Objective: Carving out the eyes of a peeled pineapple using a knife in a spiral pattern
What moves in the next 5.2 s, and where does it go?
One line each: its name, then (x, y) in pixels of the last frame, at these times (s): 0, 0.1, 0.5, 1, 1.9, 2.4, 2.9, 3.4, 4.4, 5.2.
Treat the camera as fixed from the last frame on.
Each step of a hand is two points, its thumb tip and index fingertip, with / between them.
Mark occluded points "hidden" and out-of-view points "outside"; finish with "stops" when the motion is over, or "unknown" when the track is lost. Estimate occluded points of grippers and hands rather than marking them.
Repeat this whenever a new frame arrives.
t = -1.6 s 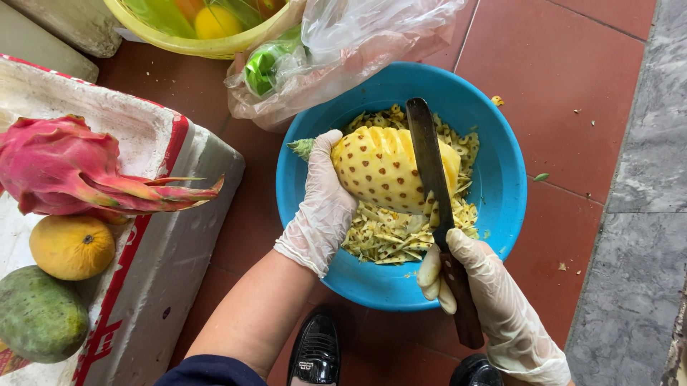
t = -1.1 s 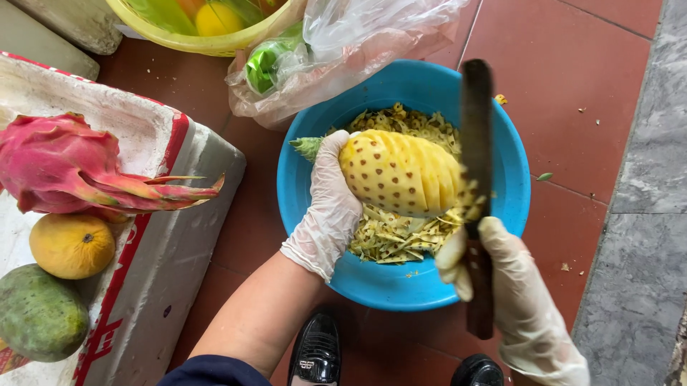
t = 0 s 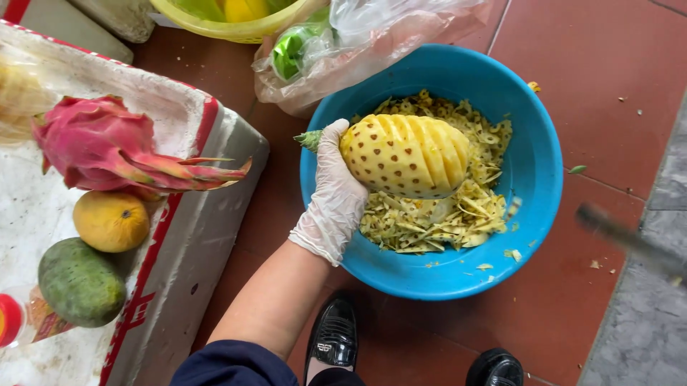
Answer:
peeled pineapple: (406, 154) (414, 156) (448, 173) (484, 176) (448, 157) (446, 156) (450, 159) (473, 166) (461, 166) (479, 176)
wooden-handled knife: (686, 168) outside (544, 159) (589, 169) (436, 216) (437, 216) (438, 216) (450, 201) (475, 233) (490, 201)
left hand: (350, 123)/(359, 125) (357, 123)/(369, 124) (387, 123)/(410, 130) (421, 116)/(435, 102) (382, 129)/(396, 108) (383, 130)/(395, 109) (387, 136)/(399, 108) (412, 145)/(425, 115) (396, 134)/(410, 111) (429, 147)/(437, 122)

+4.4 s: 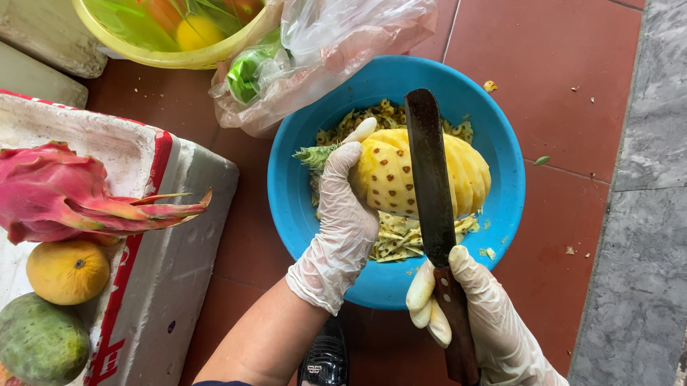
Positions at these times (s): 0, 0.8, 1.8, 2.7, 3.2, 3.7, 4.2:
peeled pineapple: (421, 173) (436, 183) (412, 173) (416, 168) (415, 168) (425, 176) (437, 191)
wooden-handled knife: (440, 238) (449, 206) (418, 239) (444, 235) (440, 236) (443, 232) (450, 210)
left hand: (353, 149)/(367, 124) (383, 160)/(391, 133) (366, 159)/(350, 149) (370, 150)/(346, 142) (367, 148)/(347, 141) (380, 157)/(354, 145) (411, 169)/(400, 147)
right hand: (458, 247)/(413, 301) (467, 215)/(420, 274) (417, 261)/(418, 297) (458, 238)/(418, 294) (455, 238)/(416, 298) (457, 229)/(423, 295) (471, 218)/(425, 271)

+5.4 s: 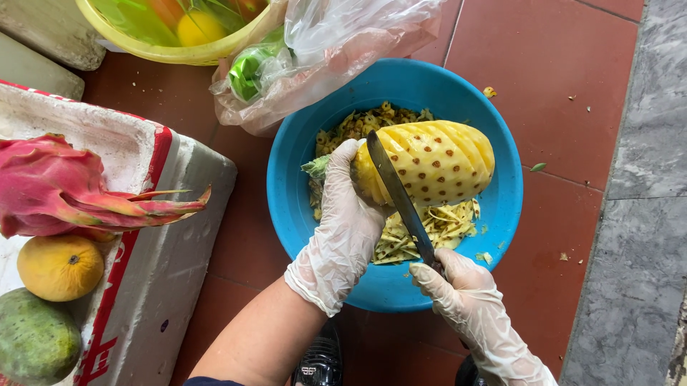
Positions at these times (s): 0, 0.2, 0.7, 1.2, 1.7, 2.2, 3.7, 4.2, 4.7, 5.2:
peeled pineapple: (423, 163) (424, 165) (434, 162) (431, 178) (414, 175) (421, 172) (412, 151) (419, 149) (417, 156) (419, 157)
wooden-handled knife: (420, 238) (423, 239) (420, 217) (410, 239) (439, 245) (441, 238) (424, 227) (427, 225) (451, 232) (449, 235)
left hand: (351, 144)/(368, 146) (358, 149)/(370, 149) (362, 145)/(377, 142) (364, 139)/(373, 142) (345, 144)/(351, 145) (357, 141)/(361, 141) (336, 125)/(358, 124) (342, 129)/(362, 125) (347, 129)/(365, 128) (345, 127)/(365, 131)
right hand: (417, 265)/(420, 282) (418, 265)/(428, 275) (416, 241)/(428, 270) (407, 268)/(413, 277) (443, 253)/(414, 306) (443, 243)/(415, 295) (420, 251)/(418, 262) (422, 245)/(424, 269) (451, 250)/(427, 290) (449, 251)/(429, 294)

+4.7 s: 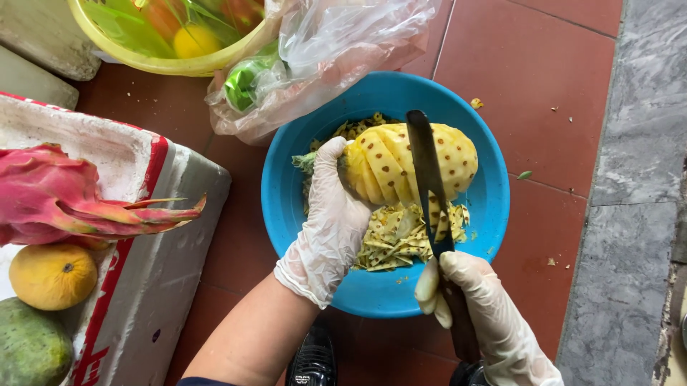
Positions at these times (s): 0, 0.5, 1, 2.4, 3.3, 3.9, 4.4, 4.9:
peeled pineapple: (409, 164) (411, 166) (420, 171) (411, 167) (414, 173) (418, 174) (417, 175) (424, 178)
wooden-handled knife: (442, 238) (440, 241) (428, 217) (411, 237) (428, 236) (428, 236) (423, 230) (426, 223)
left hand: (341, 138)/(359, 137) (339, 137)/(358, 140) (353, 144)/(369, 144) (347, 148)/(363, 148) (356, 150)/(363, 152) (355, 147)/(367, 151) (356, 150)/(363, 155) (367, 154)/(375, 155)
right hand: (443, 255)/(420, 295) (441, 257)/(422, 299) (430, 233)/(413, 276) (405, 258)/(407, 274) (431, 252)/(406, 290) (431, 252)/(409, 291) (427, 245)/(407, 287) (429, 236)/(407, 279)

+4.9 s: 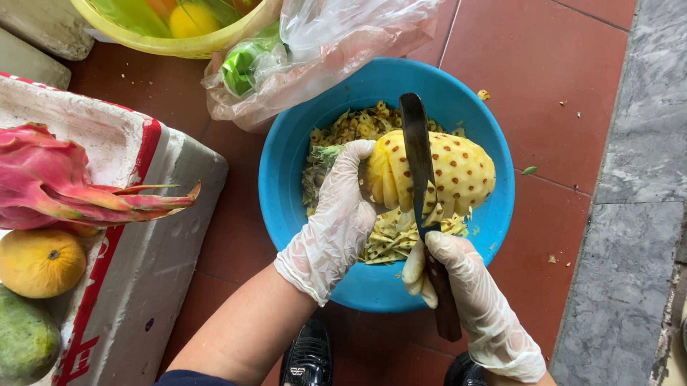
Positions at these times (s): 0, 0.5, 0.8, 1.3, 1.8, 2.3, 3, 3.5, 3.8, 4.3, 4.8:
peeled pineapple: (428, 172) (408, 172) (404, 169) (417, 177) (416, 183) (417, 185) (392, 165) (371, 154) (392, 154) (399, 151) (399, 150)
wooden-handled knife: (429, 219) (433, 238) (418, 233) (419, 216) (441, 240) (437, 234) (417, 263) (439, 244) (417, 239) (426, 236) (421, 227)
left hand: (370, 146)/(377, 146) (371, 151)/(362, 139) (369, 152)/(360, 138) (391, 166)/(381, 150) (382, 158)/(373, 144) (388, 162)/(377, 147) (357, 144)/(346, 133) (314, 133)/(312, 128) (321, 136)/(339, 134) (329, 142)/(354, 133) (328, 143)/(337, 138)
right hand: (432, 232)/(407, 276) (425, 248)/(419, 284) (414, 254)/(417, 281) (411, 226)/(405, 259) (449, 245)/(417, 294) (444, 236)/(414, 289) (421, 272)/(402, 315) (434, 256)/(415, 284) (414, 264)/(415, 276) (421, 261)/(441, 277) (418, 248)/(424, 267)

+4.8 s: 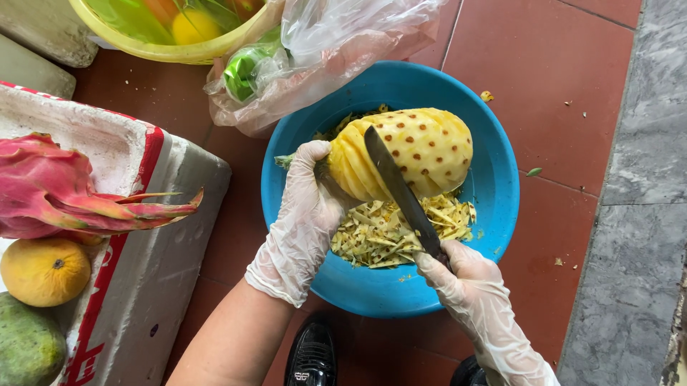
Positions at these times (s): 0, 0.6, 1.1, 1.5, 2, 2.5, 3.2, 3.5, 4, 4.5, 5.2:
peeled pineapple: (400, 153) (427, 163) (403, 168) (404, 167) (408, 169) (396, 183) (355, 182) (327, 176) (334, 181) (359, 194) (366, 192)
wooden-handled knife: (424, 231) (426, 208) (440, 244) (438, 242) (436, 232) (416, 218) (378, 259) (499, 221) (571, 285) (504, 273) (382, 252)
left hand: (329, 147)/(338, 142) (353, 150)/(359, 130) (337, 138)/(351, 139) (337, 137)/(349, 138) (342, 138)/(349, 141) (319, 154)/(312, 150) (305, 163)/(293, 154) (276, 162)/(261, 155) (288, 159)/(265, 153) (306, 163)/(298, 152) (306, 178)/(307, 162)
right hand: (421, 252)/(428, 270) (418, 241)/(428, 253) (449, 261)/(409, 303) (445, 257)/(409, 300) (441, 247)/(408, 291) (418, 232)/(391, 280) (374, 279)/(365, 308) (500, 234)/(527, 264) (566, 296)/(575, 302) (599, 271)/(579, 290) (381, 280)/(377, 295)

